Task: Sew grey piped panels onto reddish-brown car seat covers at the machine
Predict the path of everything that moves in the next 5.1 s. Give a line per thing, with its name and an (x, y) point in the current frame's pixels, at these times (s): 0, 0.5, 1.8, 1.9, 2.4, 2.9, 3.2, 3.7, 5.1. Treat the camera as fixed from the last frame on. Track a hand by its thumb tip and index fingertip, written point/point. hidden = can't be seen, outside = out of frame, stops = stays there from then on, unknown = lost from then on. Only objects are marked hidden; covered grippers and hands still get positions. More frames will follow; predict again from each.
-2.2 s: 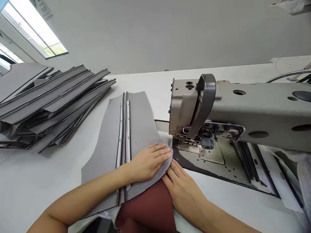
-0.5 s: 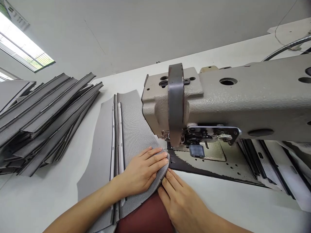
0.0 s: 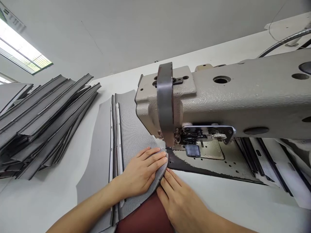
grey piped panel with reddish-brown seat cover: (120, 158) (121, 158) (120, 162) (120, 162) (125, 159) (125, 159) (125, 160) (128, 153) (128, 152)
left hand: (154, 171)/(168, 160) (153, 170)/(168, 160) (156, 167)/(167, 158) (156, 166)/(167, 158) (162, 157)/(170, 149) (164, 154)/(171, 147) (163, 154)/(171, 147) (151, 175)/(163, 157) (161, 162)/(166, 156)
right hand: (160, 197)/(155, 182) (159, 197)/(154, 182) (169, 190)/(157, 180) (170, 188)/(158, 179) (178, 175)/(163, 173) (180, 173)/(163, 170) (177, 175)/(164, 171) (174, 191)/(162, 180) (175, 178)/(161, 168)

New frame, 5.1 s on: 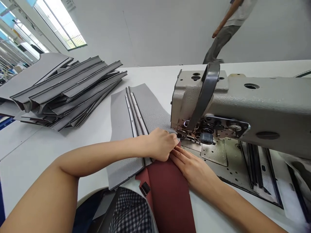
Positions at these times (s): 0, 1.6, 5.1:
grey piped panel with reddish-brown seat cover: (142, 133) (139, 141) (139, 144)
left hand: (168, 149)/(173, 146) (164, 160)/(169, 155) (170, 152)/(178, 145)
right hand: (176, 166)/(166, 154) (157, 179)/(152, 173) unknown

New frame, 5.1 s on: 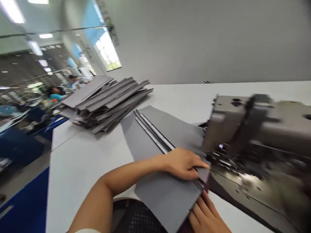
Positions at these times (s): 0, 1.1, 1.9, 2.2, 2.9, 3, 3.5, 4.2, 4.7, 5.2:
grey piped panel with reddish-brown seat cover: (164, 159) (171, 153) (170, 149) (171, 146) (172, 145) (172, 144) (172, 141) (174, 138) (171, 138) (171, 136)
left hand: (200, 175)/(209, 169) (196, 167)/(205, 170) (196, 167)/(208, 177) (196, 163)/(209, 171) (197, 164)/(211, 171) (197, 162)/(211, 169) (199, 163)/(210, 167) (199, 169)/(207, 170) (200, 168)/(205, 169) (199, 164)/(208, 166)

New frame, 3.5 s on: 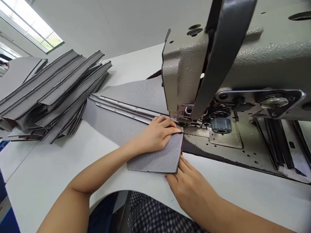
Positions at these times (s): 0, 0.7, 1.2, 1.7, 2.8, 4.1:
grey piped panel with reddish-brown seat cover: (141, 120) (141, 117) (140, 117) (140, 115) (138, 112) (138, 109)
left hand: (171, 133)/(181, 133) (172, 138)/(179, 136) (173, 138)/(178, 136) (172, 133)/(180, 132) (170, 149)/(178, 148) (172, 146)/(177, 148)
right hand: (174, 177)/(168, 178) (197, 147)/(182, 145) (194, 139)/(183, 130) (193, 139)/(183, 130) (159, 188)/(164, 162) (168, 169)/(164, 161)

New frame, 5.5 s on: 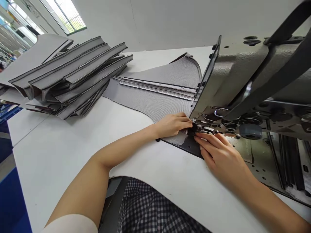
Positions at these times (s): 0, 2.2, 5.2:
grey piped panel with reddish-brown seat cover: (159, 94) (121, 153) (141, 148)
left hand: (182, 124)/(191, 128) (126, 130)/(128, 119) outside

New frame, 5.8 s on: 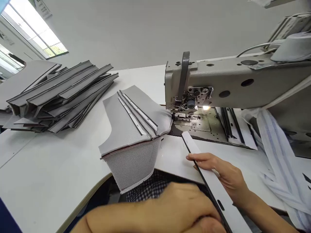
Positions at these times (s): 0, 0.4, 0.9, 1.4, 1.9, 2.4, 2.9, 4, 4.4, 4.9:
grey piped panel with reddish-brown seat cover: (137, 131) (135, 108) (141, 113) (139, 120) (137, 129) (137, 131) (135, 126) (142, 128) stops
white plastic strip with black edge: (213, 186) (201, 173) (187, 162) (182, 157) (181, 160) (192, 172) hidden (169, 158) stops
left hand: (224, 220)/(217, 222) (147, 139)/(148, 144) (159, 129)/(167, 119) unknown
right hand: (201, 170)/(198, 166) (200, 166)/(191, 164) (192, 158)/(181, 160) (186, 153)/(177, 153) (185, 153)/(177, 153) (191, 161)/(184, 167) unknown

